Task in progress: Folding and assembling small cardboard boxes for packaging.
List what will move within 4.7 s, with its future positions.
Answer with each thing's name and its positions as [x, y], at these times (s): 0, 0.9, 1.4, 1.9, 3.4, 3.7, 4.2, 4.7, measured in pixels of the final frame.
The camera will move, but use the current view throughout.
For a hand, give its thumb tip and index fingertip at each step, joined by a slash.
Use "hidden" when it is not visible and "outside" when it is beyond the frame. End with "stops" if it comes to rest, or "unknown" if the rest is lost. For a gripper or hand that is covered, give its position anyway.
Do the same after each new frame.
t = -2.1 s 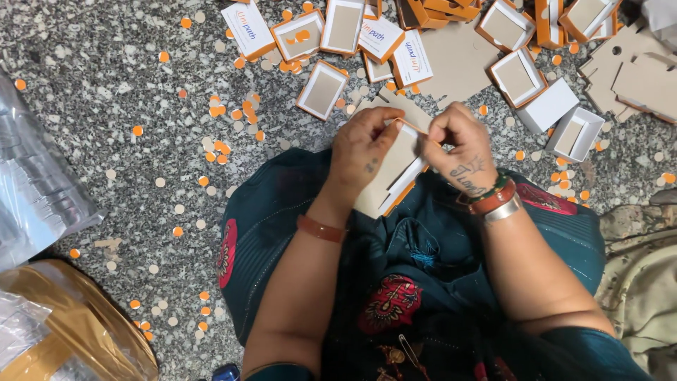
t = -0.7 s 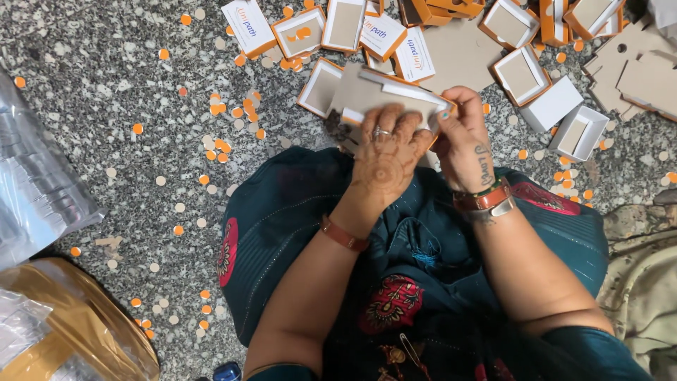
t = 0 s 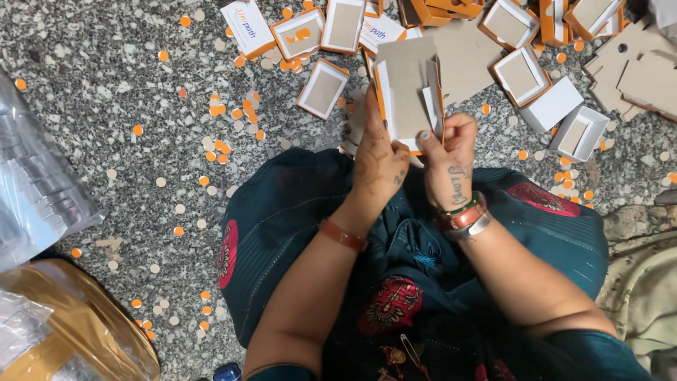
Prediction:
orange and white cardboard box tray: [408, 97] [416, 144] [414, 161] [406, 175] [394, 129] [394, 126] [402, 126] [402, 126]
left hand: [397, 146]/[365, 84] [395, 144]/[407, 106] [404, 128]/[387, 112] [389, 146]/[391, 123] [431, 171]/[431, 138] [409, 148]/[412, 133] [410, 154]/[431, 142] [423, 152]/[429, 143]
right hand: [424, 135]/[446, 122] [435, 146]/[430, 123] [429, 130]/[444, 109] [418, 159]/[409, 143] [418, 129]/[412, 103] [428, 117]/[419, 95] [440, 114]/[428, 99] [439, 119]/[429, 107]

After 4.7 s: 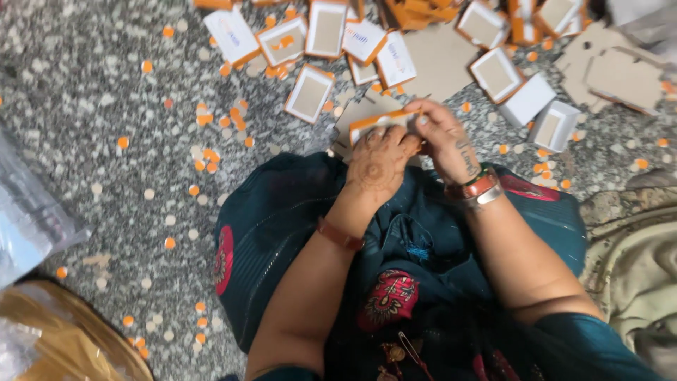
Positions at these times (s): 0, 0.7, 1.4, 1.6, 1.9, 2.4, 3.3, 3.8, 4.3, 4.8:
orange and white cardboard box tray: [385, 129] [428, 39] hidden hidden hidden hidden hidden hidden hidden hidden
die-cut cardboard box blank with orange edges: [370, 107] [370, 107] [370, 107] [339, 146] [305, 149] [303, 191] [442, 111] [435, 97] [389, 108] [373, 131]
left hand: [407, 152]/[412, 143] [346, 160]/[336, 136] [344, 122]/[337, 105] [344, 125]/[331, 105] [353, 131]/[310, 110] [372, 141]/[373, 132] [353, 141]/[356, 127] [323, 128]/[326, 112] [369, 127]/[379, 144] [391, 143]/[374, 115]
right hand: [419, 120]/[409, 109] [458, 58]/[444, 48] [388, 159]/[407, 116] [387, 150]/[404, 109] [417, 103]/[423, 95] [430, 117]/[429, 102] [445, 105]/[444, 89] [477, 94]/[481, 82] [400, 135]/[410, 111] [395, 152]/[390, 142]

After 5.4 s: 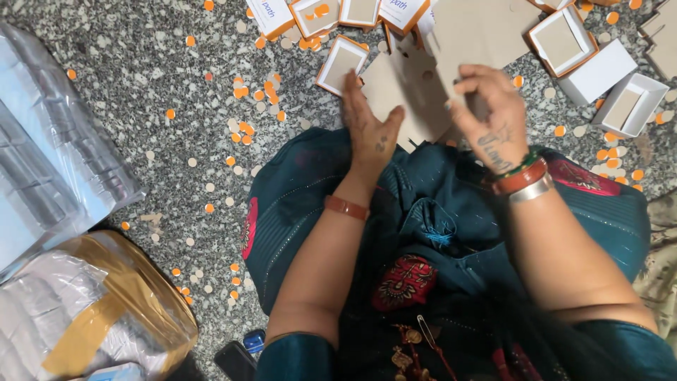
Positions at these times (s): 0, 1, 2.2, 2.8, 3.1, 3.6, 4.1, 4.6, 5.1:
die-cut cardboard box blank with orange edges: [442, 74] [406, 91] [402, 109] [387, 122] [376, 111] [400, 105] [391, 133] [400, 101] [429, 108]
left hand: [397, 106]/[349, 72] [399, 105]/[426, 97] [407, 111]/[410, 96] [398, 111]/[397, 99] [384, 98]/[390, 84] [420, 97]/[419, 77] [387, 87]/[383, 80] [403, 92]/[385, 72] [404, 121]/[400, 64]
right hand: [452, 103]/[457, 91] [413, 118]/[408, 108] [427, 107]/[428, 91] [410, 123]/[410, 112] [408, 126]/[406, 119] [423, 121]/[429, 119] [410, 150]/[415, 151] [421, 132]/[424, 137] [453, 115]/[457, 66]

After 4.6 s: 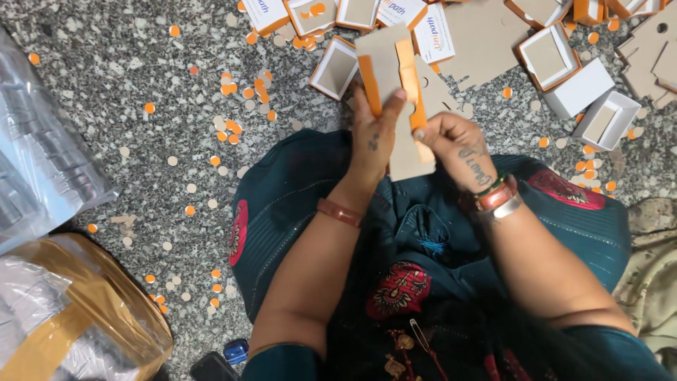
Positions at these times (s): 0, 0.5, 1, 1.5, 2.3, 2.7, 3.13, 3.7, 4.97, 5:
die-cut cardboard box blank with orange edges: [396, 103] [426, 110] [426, 130] [420, 143] [418, 151] [427, 170] [416, 168] [410, 151] [410, 118] [410, 117]
left hand: [400, 94]/[382, 73] [401, 123]/[401, 65] [408, 125]/[424, 87] [415, 105]/[415, 101] [415, 109]/[396, 91] [411, 129]/[418, 115] [401, 132]/[413, 116] [404, 131]/[421, 96] [442, 148]/[458, 132] [441, 149]/[462, 132]
right hand: [417, 134]/[419, 140] [450, 118]/[456, 70] [448, 130]/[444, 107] [440, 116]/[440, 97] [439, 110]/[443, 103] [436, 131]/[434, 124] [432, 133]/[439, 127] [440, 130]/[448, 124] [464, 103]/[453, 77] [466, 103]/[453, 76]

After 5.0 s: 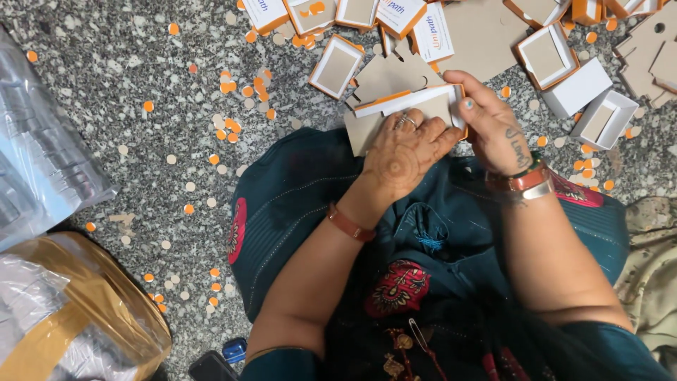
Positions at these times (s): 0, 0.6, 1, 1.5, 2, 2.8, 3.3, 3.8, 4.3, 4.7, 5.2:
die-cut cardboard box blank with orange edges: [406, 116] [411, 72] [435, 89] [433, 127] [424, 144] [412, 163] [408, 163] [407, 142] [405, 149] [407, 130] [414, 116]
left hand: [438, 148]/[458, 130] [415, 125]/[432, 88] [410, 106]/[405, 61] [416, 130]/[425, 85] [409, 112]/[400, 97] [401, 128]/[410, 112] [413, 130]/[418, 113] [397, 139]/[409, 90] [402, 115]/[406, 100] [438, 135]/[437, 108] [423, 143]/[432, 120]
right hand: [463, 102]/[449, 75] [452, 98]/[463, 73] [446, 108]/[469, 76] [451, 132]/[445, 104] [435, 114]/[459, 89] [427, 141]/[437, 132] [422, 135]/[432, 129] [431, 123]/[447, 126] [425, 131]/[447, 131] [428, 123]/[425, 95] [449, 104]/[447, 82]

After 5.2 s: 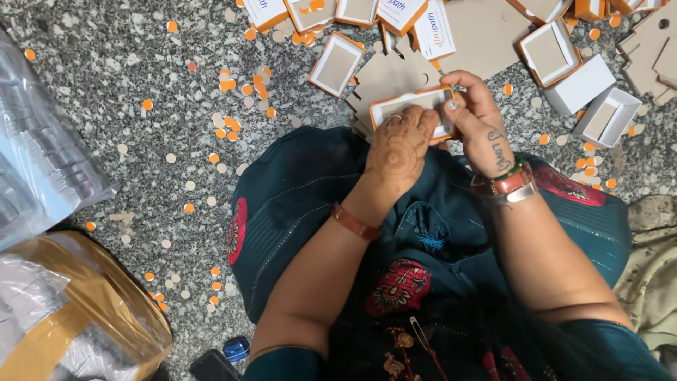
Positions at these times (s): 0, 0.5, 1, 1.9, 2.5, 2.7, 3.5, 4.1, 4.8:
die-cut cardboard box blank with orange edges: [413, 114] [406, 126] [420, 118] hidden hidden hidden hidden hidden hidden
flat die-cut cardboard box blank: [398, 78] [398, 78] [398, 78] [398, 78] [398, 78] [398, 78] [398, 78] [398, 78] [416, 67]
left hand: [421, 142]/[431, 119] [420, 151]/[428, 133] [435, 150]/[451, 133] [426, 109]/[394, 105] [455, 142]/[449, 117] [451, 128]/[445, 111] [402, 97]/[444, 143] [378, 77]/[391, 66] [412, 88]/[416, 95]
right hand: [447, 102]/[445, 80] [444, 106]/[427, 106] [460, 90]/[441, 91] [392, 149]/[380, 125] [426, 135]/[410, 121] [418, 149]/[412, 122] [489, 135]/[405, 102] [428, 91]/[461, 61] [472, 65]/[507, 13]

